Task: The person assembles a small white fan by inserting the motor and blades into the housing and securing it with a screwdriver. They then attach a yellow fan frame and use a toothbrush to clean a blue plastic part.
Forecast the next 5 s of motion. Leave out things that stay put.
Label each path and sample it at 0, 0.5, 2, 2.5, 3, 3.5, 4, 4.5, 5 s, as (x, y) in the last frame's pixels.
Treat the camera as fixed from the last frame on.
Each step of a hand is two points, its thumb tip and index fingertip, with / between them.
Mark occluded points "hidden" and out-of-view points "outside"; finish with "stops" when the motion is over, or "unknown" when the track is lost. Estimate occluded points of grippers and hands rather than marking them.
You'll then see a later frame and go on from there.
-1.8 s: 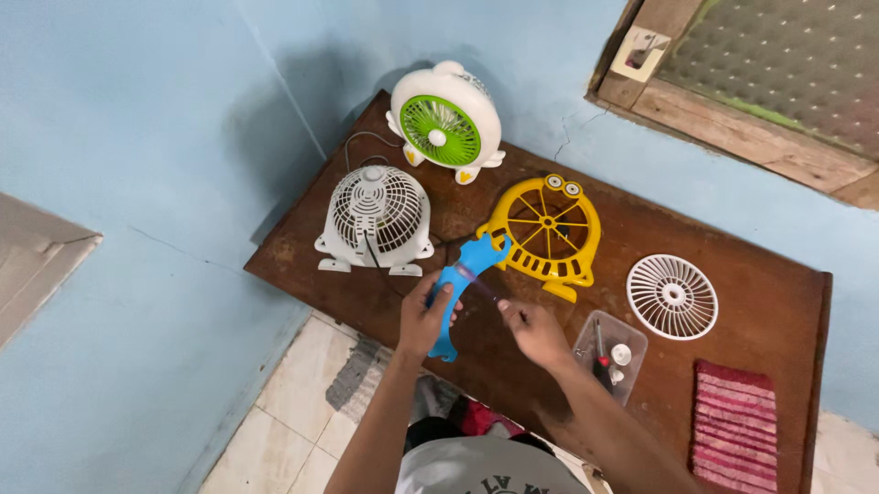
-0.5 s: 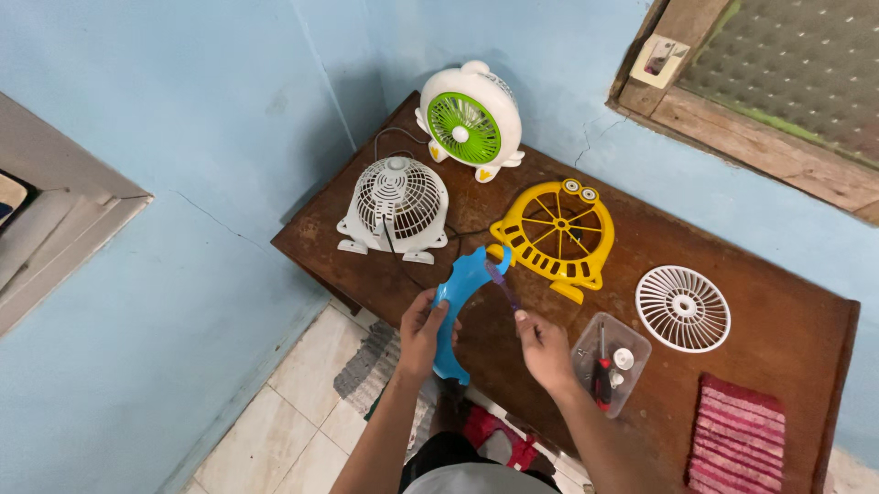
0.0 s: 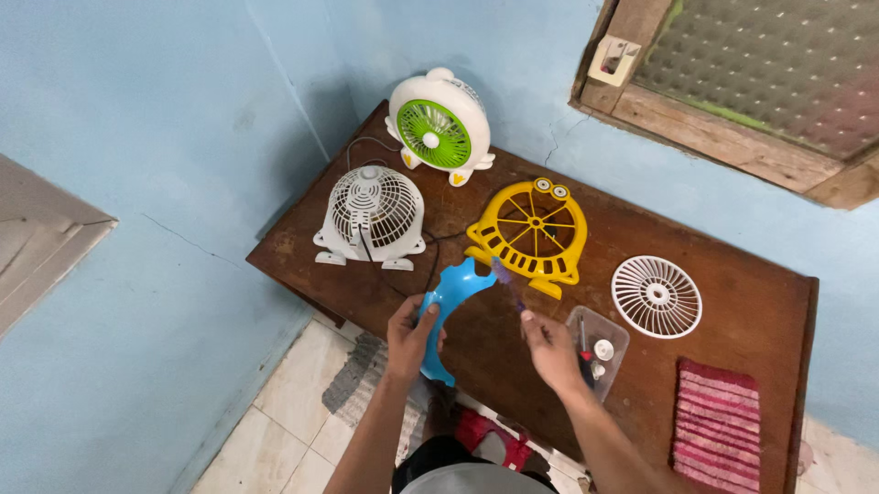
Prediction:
curved blue plastic part: (442, 305) (437, 308) (444, 307) (433, 301) (400, 255) (380, 227) (381, 221) (384, 218) (372, 223)
purple toothbrush: (515, 295) (521, 297) (480, 325) (494, 298) (431, 276) (408, 253) (410, 247) (393, 254) (404, 254)
left hand: (435, 306)/(438, 301) (431, 309)/(433, 304) (448, 319)/(447, 287) (439, 313)/(439, 295) (401, 269)/(397, 261) (382, 241)/(379, 234) (377, 235)/(375, 229) (375, 235)/(377, 228) (369, 238)/(368, 235)
right hand: (525, 315)/(528, 342) (532, 313)/(535, 340) (499, 335)/(510, 353) (502, 318)/(506, 344) (445, 288)/(449, 304) (414, 261)/(420, 275) (411, 263)/(414, 277) (398, 264)/(402, 272) (409, 264)/(414, 286)

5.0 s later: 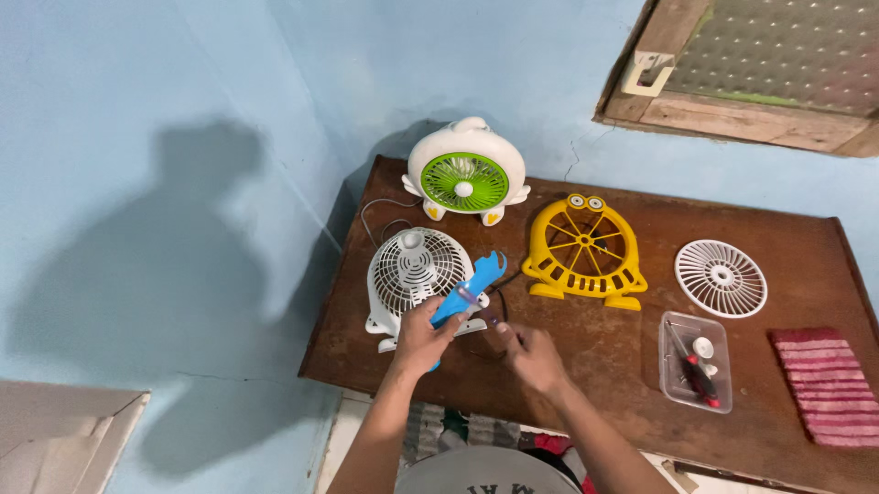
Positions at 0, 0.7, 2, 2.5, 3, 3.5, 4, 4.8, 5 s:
curved blue plastic part: (460, 299) (483, 304) (574, 320) (578, 315) (571, 317) (570, 291) (574, 268) (562, 284) (557, 287)
purple toothbrush: (489, 317) (506, 324) (620, 303) (606, 332) (596, 326) (590, 294) (585, 301) (586, 300) (602, 277)
left hand: (465, 317)/(458, 313) (486, 315)/(488, 308) (571, 320)/(572, 313) (574, 320)/(573, 312) (572, 318)/(568, 310) (570, 299)/(562, 289) (573, 280)/(570, 270) (563, 286)/(559, 280) (558, 289)/(555, 283)
right hand: (502, 327)/(509, 347) (525, 336)/(522, 340) (637, 320)/(639, 345) (628, 342)/(635, 360) (617, 335)/(627, 356) (608, 308)/(614, 329) (600, 308)/(605, 326) (603, 307)/(606, 321) (616, 290)/(617, 313)

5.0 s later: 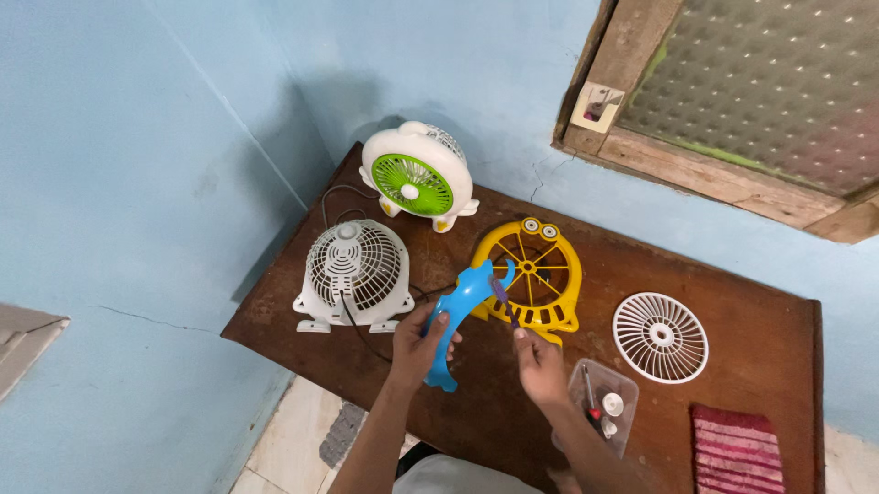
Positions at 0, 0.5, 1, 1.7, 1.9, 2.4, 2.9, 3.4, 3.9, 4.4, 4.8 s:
curved blue plastic part: (449, 313) (453, 314) (455, 312) (444, 310) (437, 318) (436, 330) (434, 329) (418, 336) (412, 331) (416, 320) (423, 316)
purple toothbrush: (511, 313) (489, 332) (488, 328) (473, 341) (494, 320) (496, 321) (478, 337) (467, 350) (491, 320) (498, 320) (508, 312)
left hand: (445, 315)/(452, 309) (446, 317)/(453, 312) (455, 325)/(458, 313) (435, 318)/(438, 322) (434, 327)/(436, 332) (429, 337)/(432, 341) (428, 343)/(428, 349) (412, 335)/(421, 339) (401, 337)/(408, 342) (406, 327)/(410, 332) (413, 323)/(415, 327)
right hand: (518, 330)/(518, 352) (501, 344)/(508, 364) (499, 339)/(504, 359) (485, 350)/(493, 368) (504, 337)/(506, 360) (505, 336)/(508, 358) (488, 354)/(494, 375) (479, 362)/(482, 372) (501, 341)/(506, 368) (508, 341)/(512, 361) (518, 329)/(516, 348)

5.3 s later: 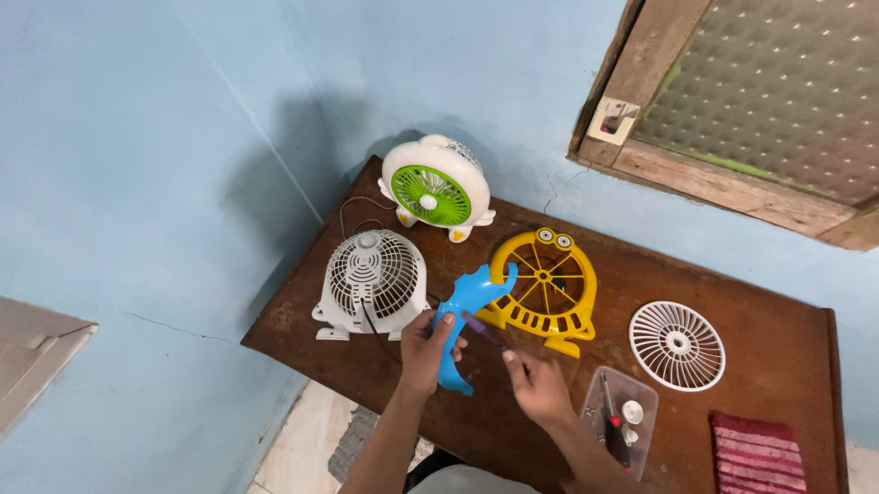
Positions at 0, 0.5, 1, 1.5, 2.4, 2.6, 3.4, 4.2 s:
curved blue plastic part: (455, 313) (475, 338) (485, 344) (466, 334) (491, 319) (488, 316) (503, 316) (508, 321)
purple toothbrush: (496, 343) (541, 337) (541, 353) (489, 358) (544, 310) (513, 345) (523, 348) (524, 347)
left hand: (450, 316)/(455, 323) (473, 342)/(477, 350) (478, 339)/(485, 346) (449, 325)/(467, 340) (487, 331)/(485, 329) (488, 327)/(492, 325) (502, 334)/(502, 325) (504, 339)/(498, 331)
right hand: (509, 354)/(509, 360) (552, 358)/(552, 381) (554, 372)/(551, 382) (506, 369)/(513, 384) (551, 331)/(552, 356) (526, 354)/(529, 371) (537, 352)/(547, 370) (540, 358)/(542, 369)

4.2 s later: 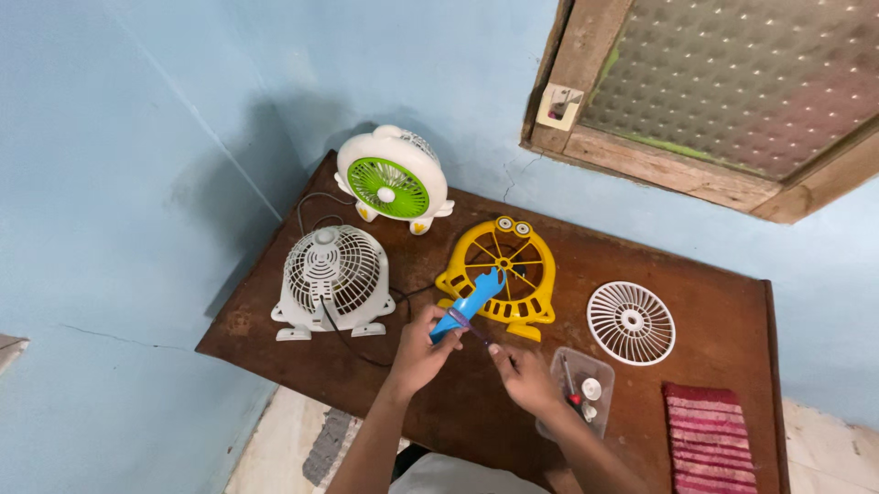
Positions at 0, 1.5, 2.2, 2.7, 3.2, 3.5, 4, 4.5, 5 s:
curved blue plastic part: (463, 312) (415, 325) (368, 311) (354, 312) (350, 317) (357, 322) (364, 317) (358, 315) (348, 323)
purple toothbrush: (482, 336) (431, 353) (409, 348) (416, 328) (416, 330) (418, 336) (408, 337) (401, 341) (412, 341)
left hand: (459, 330)/(453, 322) (413, 339)/(408, 330) (356, 301)/(374, 303) (342, 303)/(360, 305) (347, 326)/(356, 311) (352, 332)/(360, 316) (360, 328)/(358, 315) (350, 324)/(362, 312) (340, 320)/(356, 315)
right hand: (497, 346)/(501, 357) (440, 361)/(444, 368) (416, 360)/(424, 377) (412, 347)/(418, 357) (415, 347)/(415, 365) (411, 354)/(414, 372) (410, 355)/(417, 364) (401, 358)/(406, 366) (408, 358)/(410, 372)

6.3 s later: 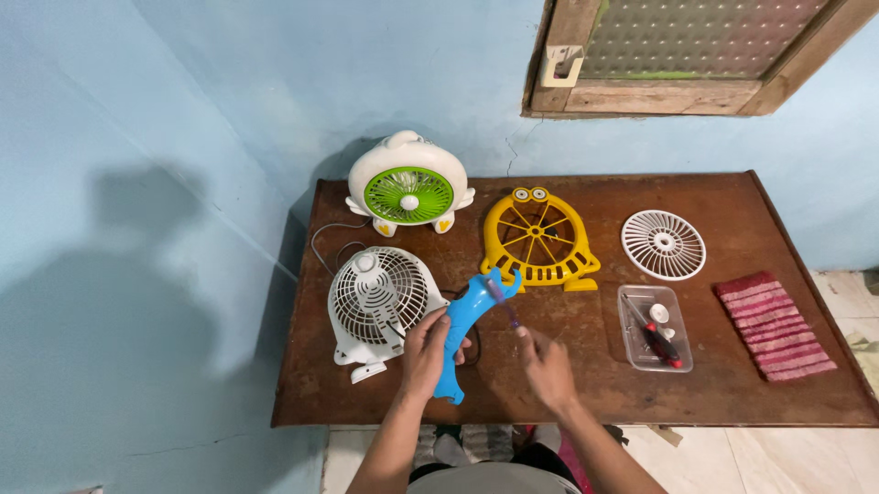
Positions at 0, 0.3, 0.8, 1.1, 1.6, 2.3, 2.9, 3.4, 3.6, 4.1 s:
curved blue plastic part: (457, 324) (459, 324) (496, 332) (495, 277) (527, 257) (577, 255) (588, 282) (552, 281) (524, 292) (479, 304)
purple toothbrush: (511, 316) (492, 337) (540, 306) (571, 285) (559, 316) (587, 294) (597, 291) (567, 311) (555, 292) (510, 297)
left hand: (447, 320)/(458, 309) (454, 319)/(463, 309) (487, 333)/(486, 319) (490, 301)/(480, 288) (539, 291)/(532, 273) (587, 307)/(570, 291) (587, 318)/(575, 306) (562, 320)/(546, 307) (533, 328)/(515, 311) (479, 335)/(469, 327)
right hand: (521, 330)/(521, 346) (502, 347)/(513, 363) (525, 335)/(527, 335) (543, 315)/(538, 310) (578, 319)/(580, 335) (611, 298)/(609, 308) (618, 295)/(610, 301) (586, 315)/(589, 330) (576, 298)/(572, 311) (532, 303)/(534, 310)

